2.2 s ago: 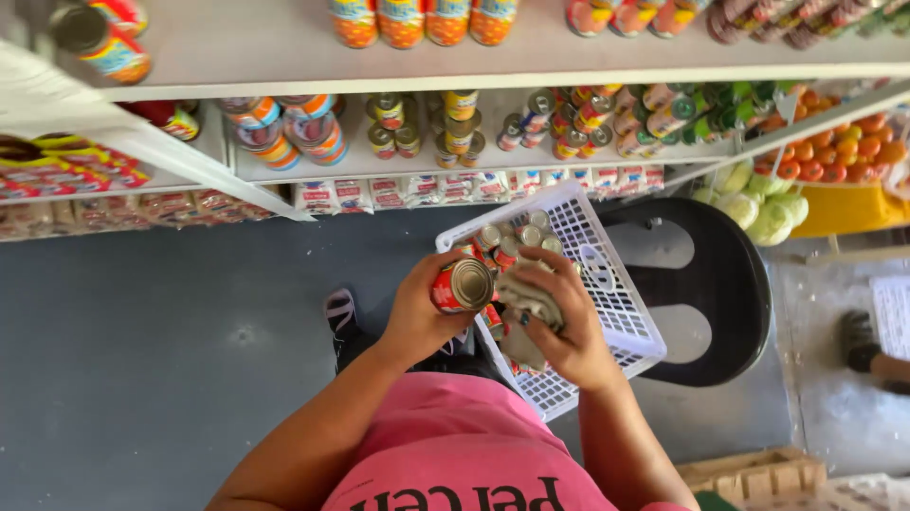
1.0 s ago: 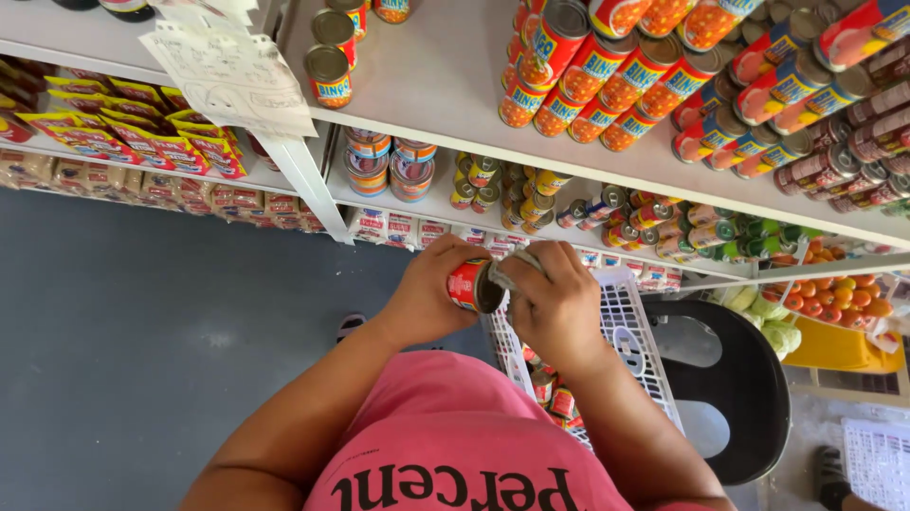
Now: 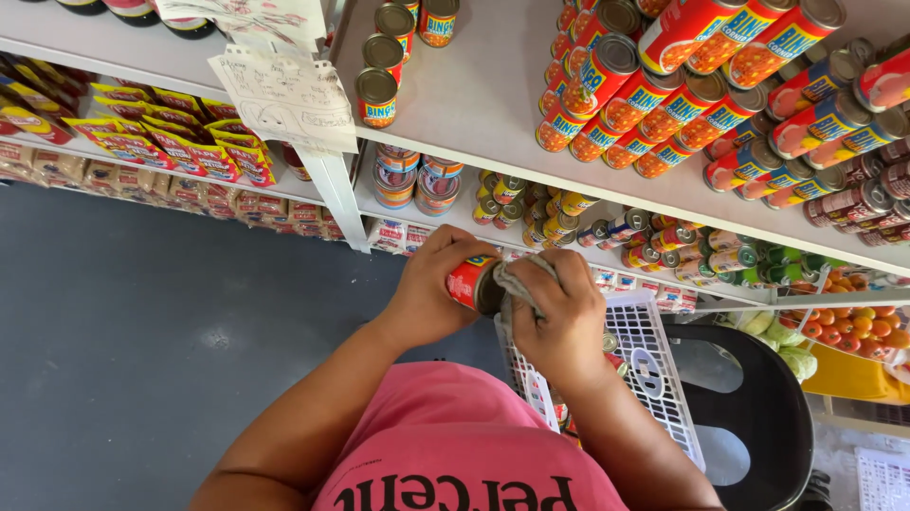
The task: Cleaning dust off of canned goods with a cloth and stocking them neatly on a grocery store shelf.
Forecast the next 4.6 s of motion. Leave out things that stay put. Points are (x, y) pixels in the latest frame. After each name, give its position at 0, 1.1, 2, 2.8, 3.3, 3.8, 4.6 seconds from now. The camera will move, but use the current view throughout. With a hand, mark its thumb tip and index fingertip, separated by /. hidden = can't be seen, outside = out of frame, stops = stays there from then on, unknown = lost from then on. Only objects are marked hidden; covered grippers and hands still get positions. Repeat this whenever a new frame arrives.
small red Bingo can: (475, 284) (418, 230) (388, 215) (381, 205) (389, 202) (392, 177) (414, 163)
grey cleaning cloth: (519, 287) (451, 216) (401, 229) (378, 208) (407, 181) (420, 169) (450, 155)
left hand: (494, 296)/(497, 255) (425, 258)/(440, 205) (388, 250)/(412, 195) (378, 244)/(407, 188) (382, 236)/(411, 177) (391, 217)/(411, 148) (408, 201)/(428, 136)
right hand: (520, 277)/(505, 271) (450, 219)/(440, 210) (401, 224)/(398, 219) (364, 233)/(363, 218) (406, 184)/(392, 168) (412, 195)/(403, 145) (461, 154)/(435, 129)

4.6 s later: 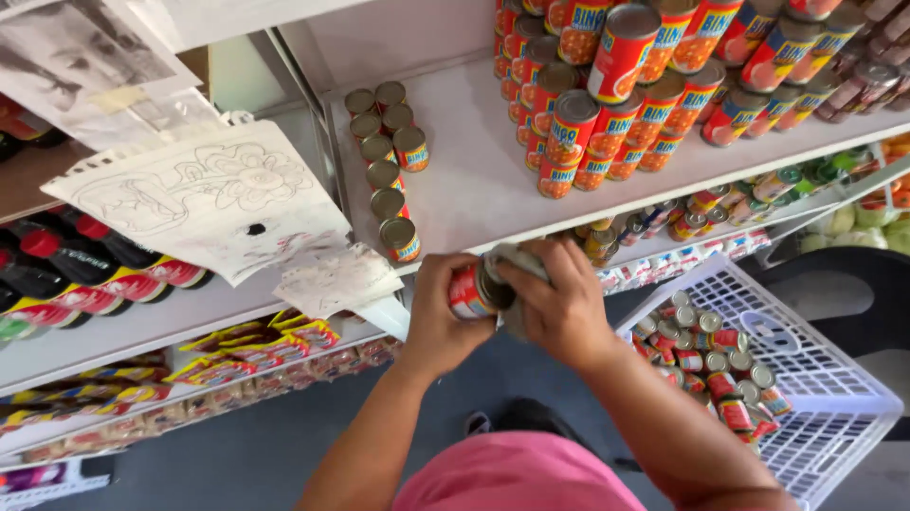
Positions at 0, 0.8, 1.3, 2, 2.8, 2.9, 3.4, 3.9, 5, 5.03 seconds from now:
small red Bingo can: (479, 290) (476, 240) (474, 237) (481, 242) (472, 240) (460, 236) (452, 215) (453, 217) (449, 229) (449, 229)
grey cleaning cloth: (518, 278) (535, 226) (525, 222) (519, 239) (496, 215) (500, 215) (479, 235) (505, 240) (499, 236) (495, 244)
left hand: (492, 320)/(478, 264) (443, 229)/(474, 219) (471, 219)/(466, 203) (473, 219)/(479, 202) (452, 215)/(470, 215) (457, 217)/(465, 215) (421, 189)/(446, 198) (410, 204)/(458, 209) (403, 219)/(451, 221) (403, 221)/(449, 223)
right hand: (526, 273)/(493, 266) (533, 243)/(520, 204) (510, 217)/(508, 182) (500, 249)/(502, 216) (479, 219)/(478, 190) (490, 200)/(487, 169) (479, 248)/(458, 232) (496, 225)/(491, 202) (489, 239)/(481, 233) (485, 244)/(476, 240)

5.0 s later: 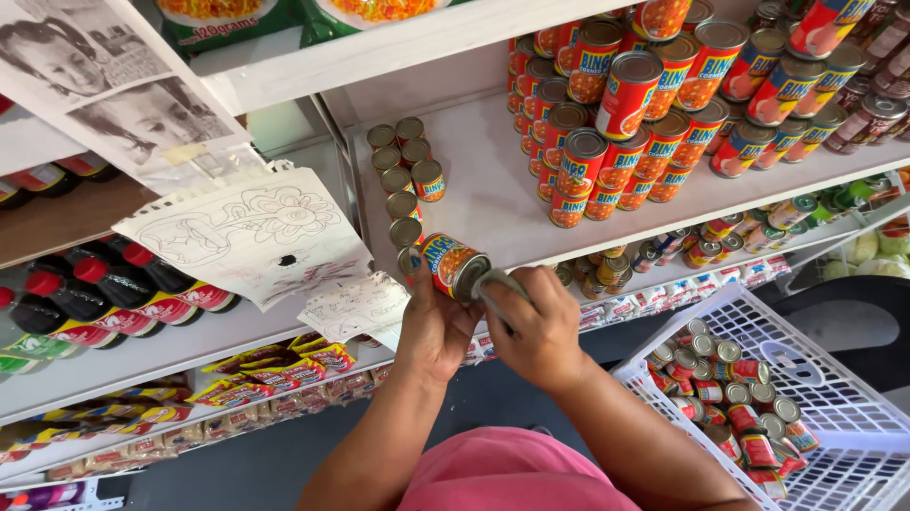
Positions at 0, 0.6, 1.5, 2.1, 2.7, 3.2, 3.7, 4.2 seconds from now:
small red Bingo can: (455, 265) (453, 275) (453, 274) (447, 273) (463, 276) (469, 278) (470, 278) (463, 284)
grey cleaning cloth: (498, 288) (492, 306) (497, 318) (488, 336) (504, 286) stops
left hand: (412, 258)/(455, 258) (414, 271)/(453, 271) (423, 275)/(453, 265) (416, 272)/(441, 249) (451, 291)/(452, 249) (459, 288)/(453, 237) (462, 285)/(469, 254) (456, 288)/(468, 271)
right hand: (489, 288)/(481, 284) (480, 305)/(472, 300) (487, 304)/(483, 293) (480, 311)/(471, 305) (492, 279)/(483, 240) (506, 272)/(498, 223) (498, 283)/(504, 237) (493, 276)/(493, 238)

